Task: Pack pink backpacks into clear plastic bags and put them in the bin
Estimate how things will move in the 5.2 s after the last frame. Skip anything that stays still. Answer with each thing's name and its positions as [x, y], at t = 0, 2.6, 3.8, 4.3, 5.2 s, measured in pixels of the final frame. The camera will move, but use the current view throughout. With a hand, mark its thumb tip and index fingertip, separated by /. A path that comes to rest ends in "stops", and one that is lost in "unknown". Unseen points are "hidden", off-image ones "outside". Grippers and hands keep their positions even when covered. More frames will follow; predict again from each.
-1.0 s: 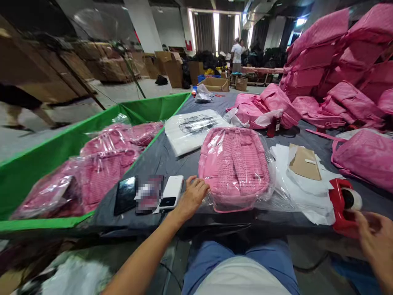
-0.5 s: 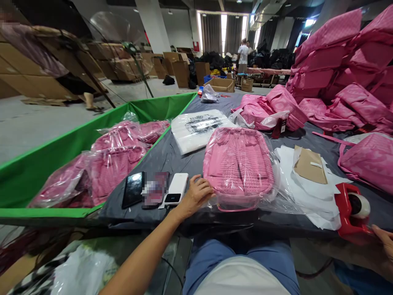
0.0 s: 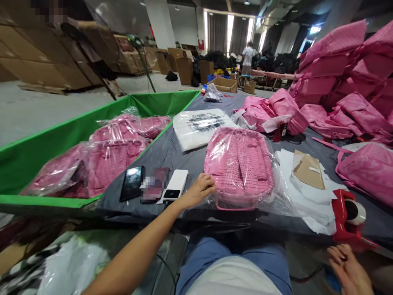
pink backpack sealed in clear plastic: [239, 166] [126, 32] hidden hidden hidden
pink backpack: [289, 111] [289, 111] [282, 110] [274, 127] [242, 191]
left hand: [217, 186]/[212, 192] [205, 174]/[208, 172] unknown

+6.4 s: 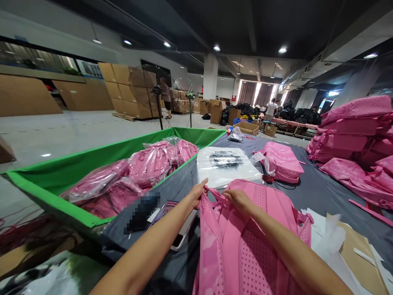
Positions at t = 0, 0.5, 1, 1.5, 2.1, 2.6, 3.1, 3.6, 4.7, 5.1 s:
pink backpack: [253, 243] [271, 278] [314, 279] [267, 243] [263, 239] [265, 254] [273, 259] [256, 231] [260, 238] [257, 236]
left hand: [213, 177]/[211, 186] [234, 176]/[228, 171] [253, 178]/[247, 180] [281, 207]/[286, 201] [296, 216]/[295, 207] [298, 210]/[303, 213] [282, 282]/outside [248, 188]/[245, 181] [264, 213]/[256, 197] [258, 213]/[256, 201]
right hand: [224, 195]/[222, 196] [232, 179]/[229, 173] outside [299, 200]/[304, 209] [321, 215]/[323, 215] [341, 217]/[347, 211] [254, 192]/[261, 189] [260, 194]/[266, 187] [257, 202]/[261, 196] [274, 198]/[273, 190]

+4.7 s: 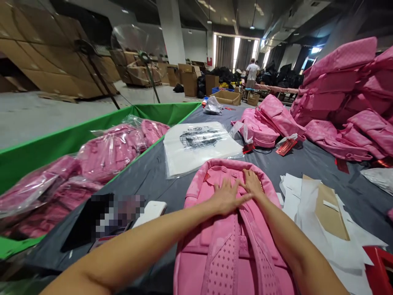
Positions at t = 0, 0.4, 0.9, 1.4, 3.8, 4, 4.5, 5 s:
pink backpack: [232, 229] [230, 223] [233, 225] [229, 229] hidden [224, 196] [217, 212] [206, 280]
clear plastic bag with black print: [200, 144] [200, 144] [200, 144] [200, 144] [199, 143] [201, 142] [206, 137] [250, 197]
left hand: [244, 190]/[236, 173] [239, 190]/[237, 177] [238, 185]/[236, 174] [241, 203]/[242, 206] unknown
right hand: [238, 178]/[242, 170] [255, 171]/[255, 162] [253, 174]/[252, 166] [230, 226]/[230, 207] [190, 164]/[193, 161] [196, 155]/[196, 155] [211, 134]/[216, 136] [228, 227]/[233, 220]

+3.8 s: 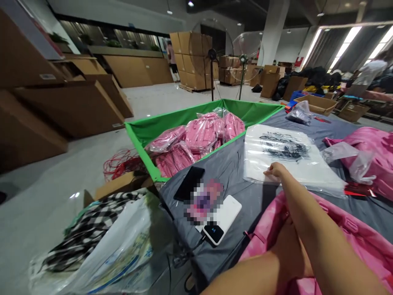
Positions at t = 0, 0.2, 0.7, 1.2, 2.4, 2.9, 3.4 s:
pink backpack: hidden [323, 255] [332, 291] outside stops
clear plastic bag with black print: [284, 156] [284, 154] [315, 158] hidden hidden hidden hidden
right hand: [264, 173]/[267, 172] [272, 166]/[273, 167] [334, 160]/[336, 164] outside outside outside unknown

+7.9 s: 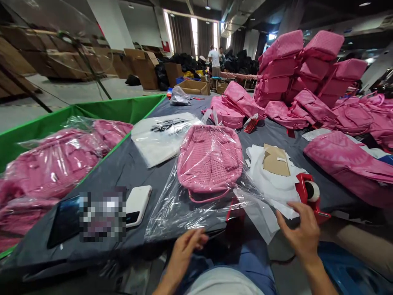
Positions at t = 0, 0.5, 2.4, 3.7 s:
left hand: [197, 226]/[203, 229] [231, 211]/[243, 203] [239, 216]/[248, 216] [248, 212]/[249, 201]
right hand: [272, 213]/[276, 206] [256, 215]/[251, 211] [255, 214]/[253, 214] [271, 209]/[269, 205]

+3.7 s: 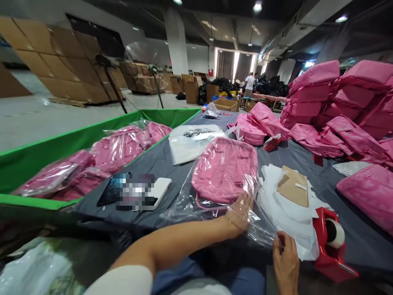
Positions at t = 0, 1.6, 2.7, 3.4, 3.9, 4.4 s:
clear plastic bag with black print: [222, 187] [225, 200] [223, 195] [225, 189] [223, 191] [224, 188]
left hand: [251, 237]/[255, 225] [161, 223]/[162, 231] [154, 230]/[162, 228] [212, 223]/[208, 211] [204, 231]/[204, 233] [209, 208]/[205, 210]
right hand: [278, 241]/[277, 237] [276, 241]/[279, 249] [287, 251]/[283, 250] [282, 222]/[280, 226] stops

